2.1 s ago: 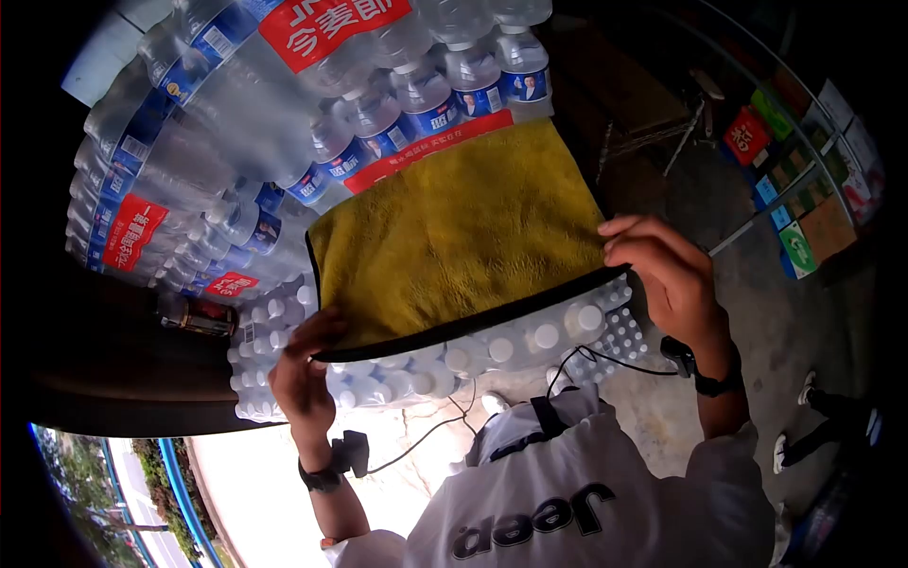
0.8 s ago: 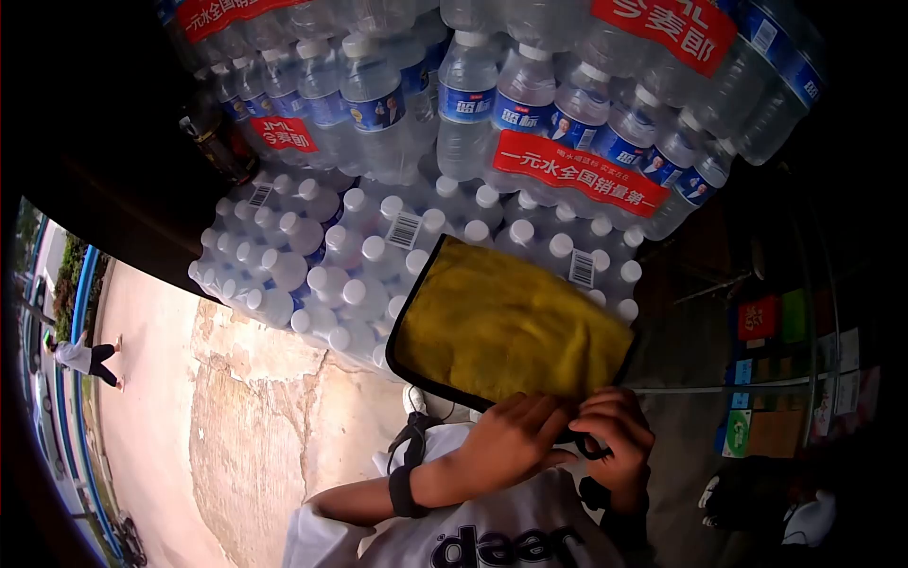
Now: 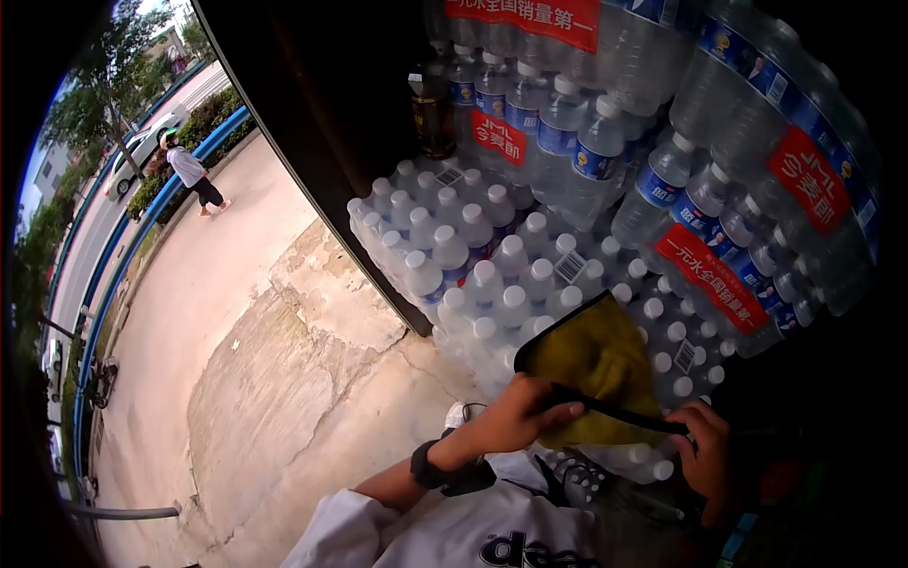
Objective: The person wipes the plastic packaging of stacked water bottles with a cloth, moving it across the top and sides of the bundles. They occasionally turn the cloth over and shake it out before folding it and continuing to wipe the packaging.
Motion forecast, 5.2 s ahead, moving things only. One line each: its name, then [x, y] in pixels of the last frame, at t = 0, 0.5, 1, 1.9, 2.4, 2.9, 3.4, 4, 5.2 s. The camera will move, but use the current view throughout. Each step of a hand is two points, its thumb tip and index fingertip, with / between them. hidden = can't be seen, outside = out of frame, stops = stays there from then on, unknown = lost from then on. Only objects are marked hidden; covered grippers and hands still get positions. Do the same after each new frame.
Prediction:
yellow cloth with black trim: [596, 372] [592, 365] [579, 366] [594, 349] [600, 345] [608, 418] [731, 383] [645, 468] [658, 402]
left hand: [574, 408]/[573, 396] [536, 359]/[525, 351] [529, 377]/[518, 372] [544, 383]/[572, 369] [558, 358]/[572, 349] [543, 425]/[579, 422] [691, 347]/[708, 344] [595, 439]/[625, 437] [619, 424]/[661, 402]
right hand: [673, 438]/[671, 418] [638, 336]/[639, 319] [599, 313]/[588, 289] [653, 389]/[646, 376] [627, 398]/[638, 374] [634, 479]/[641, 464] [759, 431]/[773, 428] [670, 503]/[676, 487] [619, 454]/[665, 405]

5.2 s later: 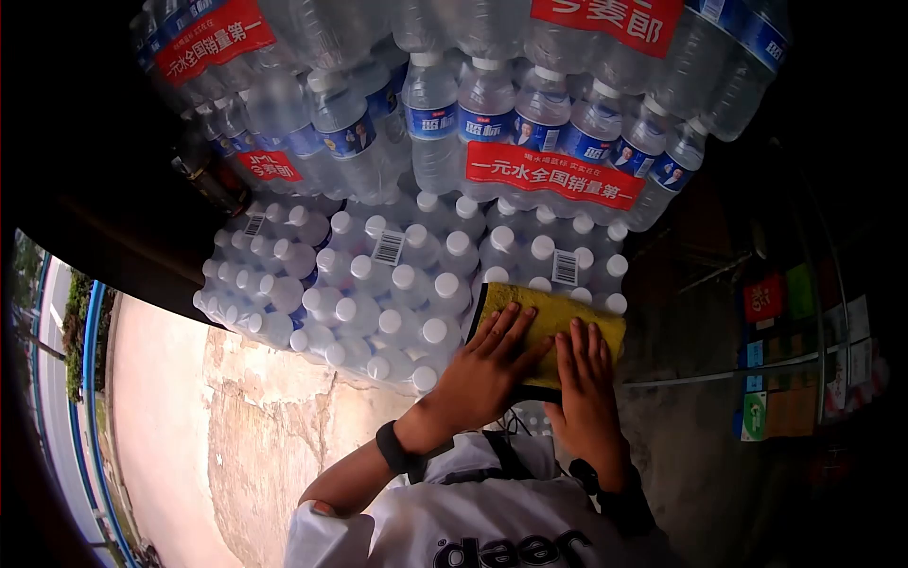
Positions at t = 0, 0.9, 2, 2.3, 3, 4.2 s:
yellow cloth with black trim: [550, 335] [540, 343] [594, 314] [593, 245] [588, 309] [500, 326]
left hand: [518, 379]/[551, 336] [515, 403]/[538, 355] [572, 366]/[600, 320] [581, 280]/[596, 247] [546, 344]/[589, 315] [477, 374]/[498, 332]
right hand: [541, 404]/[560, 336] [528, 417]/[549, 359] [588, 370]/[605, 317] [584, 283]/[597, 240] [582, 370]/[599, 317] [509, 376]/[503, 319]

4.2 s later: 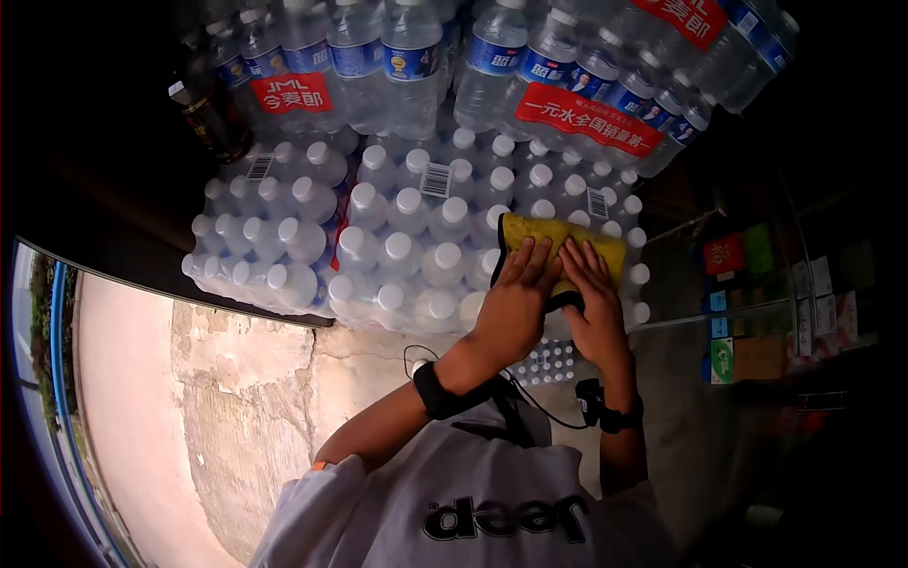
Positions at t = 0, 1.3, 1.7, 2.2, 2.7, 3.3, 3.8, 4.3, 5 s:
yellow cloth with black trim: [560, 253] [480, 285] [470, 282] [474, 282] [469, 281] [394, 278] [362, 261] [441, 228] [422, 210]
left hand: [538, 302]/[559, 258] [457, 337]/[481, 298] [460, 333]/[480, 293] [465, 331]/[477, 294] [457, 333]/[476, 294] [395, 323]/[388, 286] [347, 312]/[343, 270] [432, 271]/[441, 228] [396, 252]/[410, 207]
right hand: [569, 300]/[566, 245] [493, 348]/[493, 290] [485, 353]/[488, 289] [486, 348]/[492, 288] [475, 351]/[485, 289] [412, 347]/[402, 283] [362, 329]/[347, 262] [434, 291]/[451, 232] [407, 271]/[418, 207]

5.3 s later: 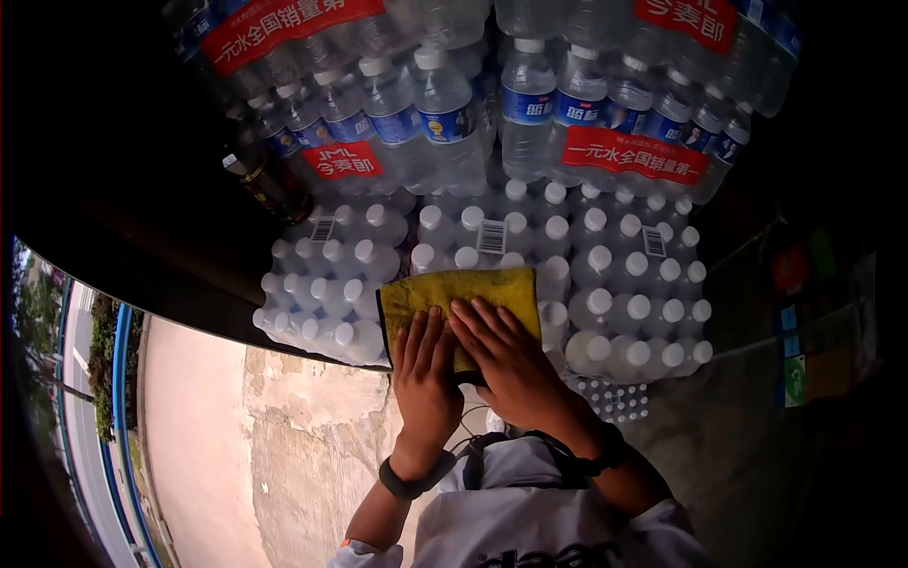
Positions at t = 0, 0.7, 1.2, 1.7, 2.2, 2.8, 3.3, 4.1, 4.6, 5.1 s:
yellow cloth with black trim: [458, 315] [506, 343] [504, 346] [505, 344] [504, 344] [504, 343] [480, 247] [511, 221] [478, 219] [537, 203]
left hand: [439, 361]/[451, 321] [497, 381]/[497, 346] [485, 384]/[497, 347] [485, 384]/[498, 344] [496, 380]/[497, 346] [497, 380]/[499, 345] [438, 279]/[467, 237] [476, 256]/[505, 224] [430, 244]/[453, 216] [519, 232]/[543, 205]
right hand: [475, 384]/[458, 318] [511, 409]/[509, 343] [511, 412]/[507, 343] [511, 407]/[507, 344] [513, 405]/[507, 345] [514, 409]/[510, 345] [464, 288]/[471, 242] [503, 270]/[499, 252] [461, 251]/[459, 230] [543, 242]/[535, 219]

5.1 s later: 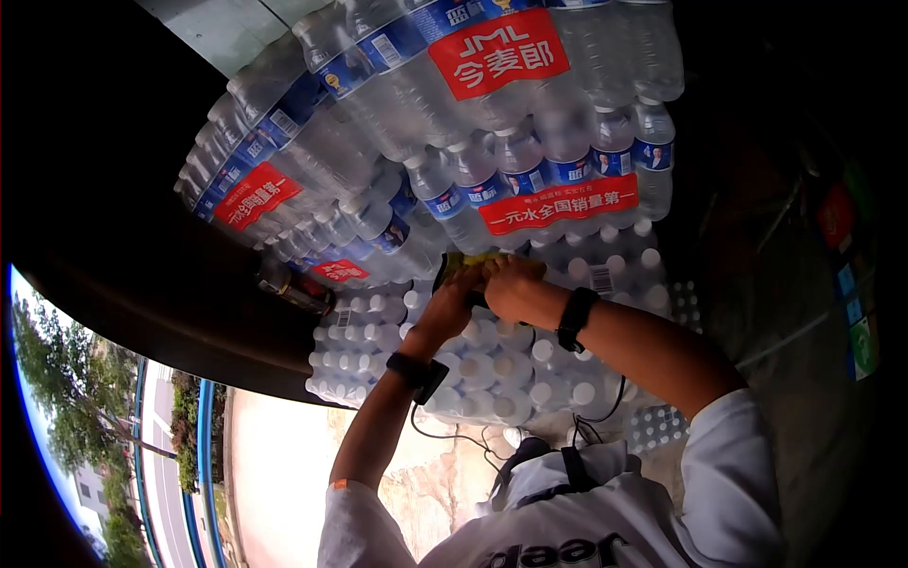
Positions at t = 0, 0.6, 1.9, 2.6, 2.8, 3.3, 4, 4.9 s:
yellow cloth with black trim: [487, 271] [489, 272] [421, 336] [406, 357] [399, 372] [410, 367] stops
left hand: [472, 301]/[489, 274] [476, 309]/[488, 274] [418, 346]/[410, 317] [415, 377]/[397, 340] [400, 403]/[387, 361] [412, 386]/[391, 336] [409, 384]/[402, 334] [408, 384]/[399, 339]
right hand: [499, 303]/[495, 283] [515, 299]/[490, 272] [430, 355]/[431, 320] [412, 381]/[398, 345] [411, 405]/[395, 366] [423, 395]/[415, 359] [408, 391]/[432, 364] [408, 389]/[429, 362]

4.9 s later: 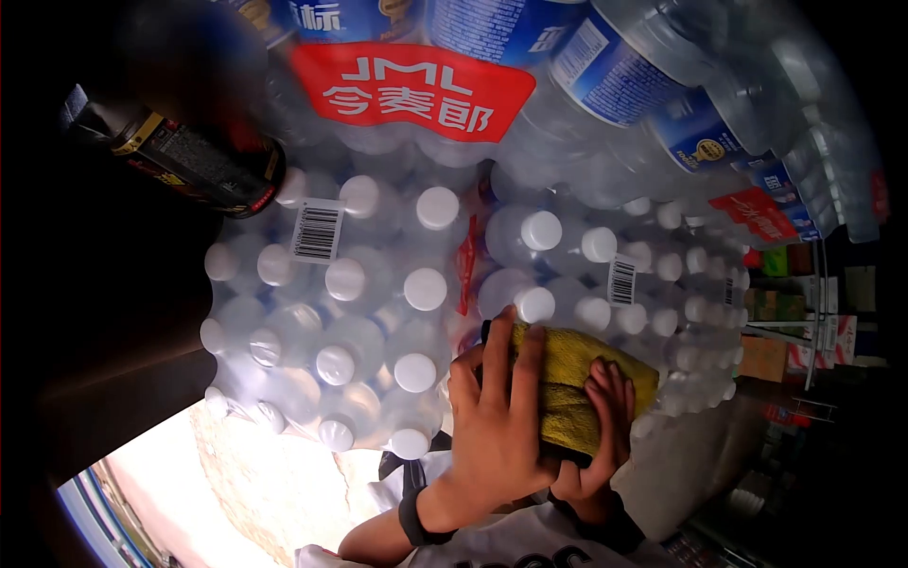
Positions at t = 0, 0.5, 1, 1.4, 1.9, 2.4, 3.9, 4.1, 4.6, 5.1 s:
yellow cloth with black trim: [570, 386] [574, 307] [573, 329] [570, 364] [582, 392] [619, 433] [603, 452] [603, 449] [622, 420] [749, 275]
left hand: [558, 428]/[531, 333] [538, 325]/[566, 254] [522, 374]/[549, 287] [496, 418]/[518, 348] [509, 434]/[526, 375] [566, 488]/[607, 443] [568, 476]/[607, 440] [567, 468]/[608, 434] [573, 461]/[623, 414] [732, 327]/[739, 276]
right hand: [566, 442]/[591, 381] [573, 359]/[600, 285] [567, 394]/[591, 319] [558, 410]/[550, 359] [543, 440]/[576, 398] [610, 470]/[620, 442] [600, 479]/[621, 447] [601, 477]/[621, 446] [615, 447]/[625, 414] [742, 272]/[755, 248]

